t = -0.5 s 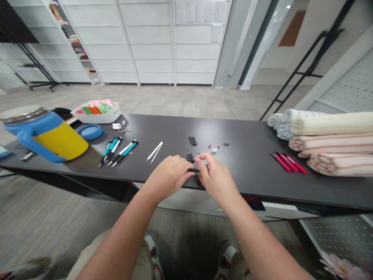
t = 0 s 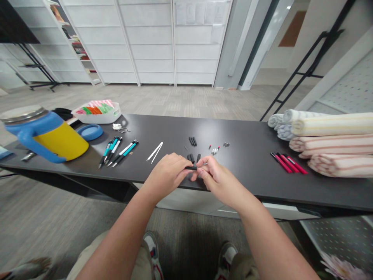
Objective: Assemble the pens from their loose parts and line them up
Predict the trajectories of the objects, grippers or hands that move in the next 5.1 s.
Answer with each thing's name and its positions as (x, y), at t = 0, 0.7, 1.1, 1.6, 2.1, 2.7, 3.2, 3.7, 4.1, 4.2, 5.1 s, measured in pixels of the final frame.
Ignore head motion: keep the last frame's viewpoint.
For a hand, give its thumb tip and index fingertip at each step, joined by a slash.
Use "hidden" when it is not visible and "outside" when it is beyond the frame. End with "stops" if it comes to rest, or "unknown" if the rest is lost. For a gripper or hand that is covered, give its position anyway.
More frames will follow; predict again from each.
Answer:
red pen with black grip: (190, 168) (187, 166) (186, 168) (189, 169) (148, 139) (139, 148) stops
red pen barrel: (281, 163) (281, 163) (281, 163) (281, 163) (281, 163) (281, 163) (281, 163) (274, 158) (242, 145) (233, 148) (194, 171)
white ink refill: (155, 152) (155, 152) (155, 152) (155, 152) (155, 152) (155, 152) (155, 152) (155, 152) (156, 151) (156, 151) (198, 154)
left hand: (190, 172)/(191, 169) (190, 171)/(192, 164) (189, 170)/(190, 167) (189, 170)/(191, 168) (149, 151)/(154, 145) (144, 153)/(144, 152) (142, 152)/(140, 152) (151, 155)/(149, 158) (151, 155)/(150, 160) (151, 154)/(150, 159) (188, 173)/(194, 169)
right hand: (199, 169)/(197, 168) (197, 168)/(201, 179) (196, 169)/(202, 181) (195, 169)/(201, 182) (198, 166)/(207, 177) (206, 160)/(211, 172) (283, 158)/(285, 161) (271, 161)/(275, 166) (242, 151)/(244, 152) (232, 153)/(234, 153) (193, 173)/(193, 173)

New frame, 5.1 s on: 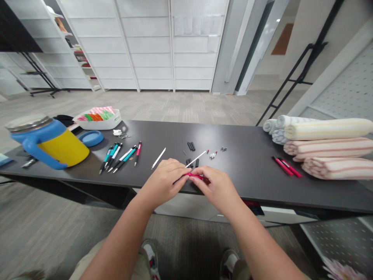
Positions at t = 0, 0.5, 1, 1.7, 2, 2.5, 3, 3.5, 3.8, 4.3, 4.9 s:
red pen barrel: (192, 176) (180, 161) (180, 160) (180, 161) (180, 161) (180, 161) (181, 160) (181, 161) (182, 163) (189, 169) (191, 174)
white ink refill: (195, 159) (176, 145) (177, 147) (177, 148) (177, 148) (177, 148) (177, 147) (178, 148) (180, 149) (188, 153) (192, 156)
small white clicker piece: (212, 156) (212, 156) (212, 156) (212, 156) (212, 156) (212, 156) (208, 162) (205, 166) (202, 170) hidden hidden
left hand: (187, 178)/(193, 174) (179, 163)/(181, 164) (179, 163)/(181, 164) (180, 163)/(181, 164) (180, 163)/(182, 164) (180, 163)/(182, 164) (179, 163)/(181, 165) (180, 164)/(182, 165) (182, 165)/(184, 166) (186, 172)/(189, 170) (188, 175)/(192, 172)
right hand: (192, 178)/(191, 178) (219, 158)/(217, 154) (219, 154)/(217, 155) (214, 153)/(212, 154) (215, 153)/(212, 154) (213, 155)/(211, 156) (209, 162)/(210, 162) (208, 168)/(205, 168) (205, 172)/(201, 172) (204, 170)/(199, 169) (207, 169)/(197, 159)

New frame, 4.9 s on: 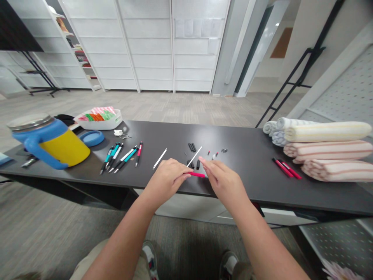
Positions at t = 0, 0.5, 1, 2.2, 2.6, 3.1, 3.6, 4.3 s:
red pen barrel: (194, 174) (198, 185) (181, 161) (187, 168) (187, 168) (188, 168) (179, 160) (184, 164)
white ink refill: (194, 157) (195, 174) (212, 160) (204, 166) (205, 167) (205, 166) (193, 151) (201, 162)
small metal spring: (194, 172) (194, 172) (194, 172) (194, 172) (194, 172) (194, 172) (194, 173) (210, 161)
left hand: (189, 176)/(193, 173) (194, 186)/(198, 184) (180, 165)/(182, 162) (187, 171)/(190, 170) (187, 171)/(190, 170) (187, 172)/(190, 171) (179, 163)/(181, 162) (182, 166)/(185, 165)
right hand: (208, 170)/(199, 159) (200, 174)/(195, 172) (211, 163)/(209, 161) (205, 167)/(203, 168) (205, 168)/(203, 170) (203, 167)/(202, 168) (195, 173)/(194, 173) (210, 164)/(211, 163)

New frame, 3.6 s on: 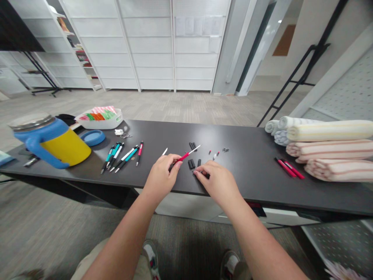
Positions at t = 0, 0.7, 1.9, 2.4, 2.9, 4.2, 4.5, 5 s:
red pen barrel: (180, 159) (184, 163) (186, 166) (180, 160) (174, 155) (185, 164) stops
white ink refill: (194, 150) (202, 162) (200, 168) (190, 155) (175, 143) (200, 162) stops
black pen front tube: (195, 145) (195, 145) (195, 145) (195, 145) (195, 145) (221, 159) (232, 156) (259, 153)
small metal spring: (195, 173) (212, 161) (207, 169) (195, 152) (175, 136) (206, 160) stops
left hand: (179, 163)/(181, 161) (183, 166)/(186, 165) (184, 168)/(189, 167) (181, 163)/(184, 161) (176, 158)/(176, 157) (185, 168)/(188, 165) stops
right hand: (196, 173)/(195, 173) (211, 164)/(212, 163) (206, 172)/(206, 171) (207, 163)/(206, 159) (200, 152)/(191, 143) (228, 155)/(226, 156) (240, 152)/(236, 154) (271, 146)/(268, 151)

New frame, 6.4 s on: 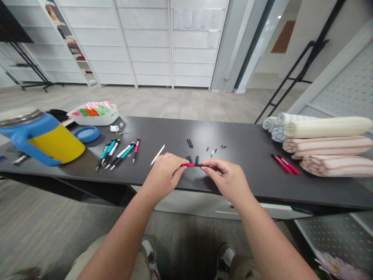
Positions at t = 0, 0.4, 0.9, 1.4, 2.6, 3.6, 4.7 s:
black pen front tube: (201, 165) (199, 166) (202, 162) (214, 155) (214, 155) (210, 159) (218, 167)
small metal spring: hidden hidden hidden (206, 157) (206, 157) (201, 150) hidden
right hand: (203, 168)/(201, 166) (203, 166)/(204, 173) (206, 162)/(206, 165) (219, 152)/(218, 154) (220, 152)/(218, 154) (202, 159)/(201, 158) (199, 163)/(199, 167)

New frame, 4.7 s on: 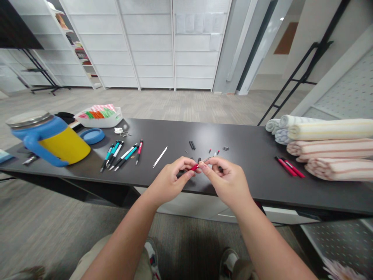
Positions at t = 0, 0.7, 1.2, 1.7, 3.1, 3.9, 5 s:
black pen front tube: (220, 170) (220, 170) (218, 171) hidden (205, 163) (202, 168) (202, 169)
left hand: (193, 172)/(196, 168) (194, 173)/(197, 169) (194, 174)/(197, 169) (190, 167)/(191, 162) (193, 171)/(197, 167) (193, 172)/(196, 169) (194, 172)/(199, 171)
right hand: (201, 165)/(202, 169) (202, 165)/(202, 171) (201, 167)/(201, 170) (221, 155)/(215, 161) (210, 163)/(206, 161) (207, 170)/(205, 173) (207, 169)/(206, 174)

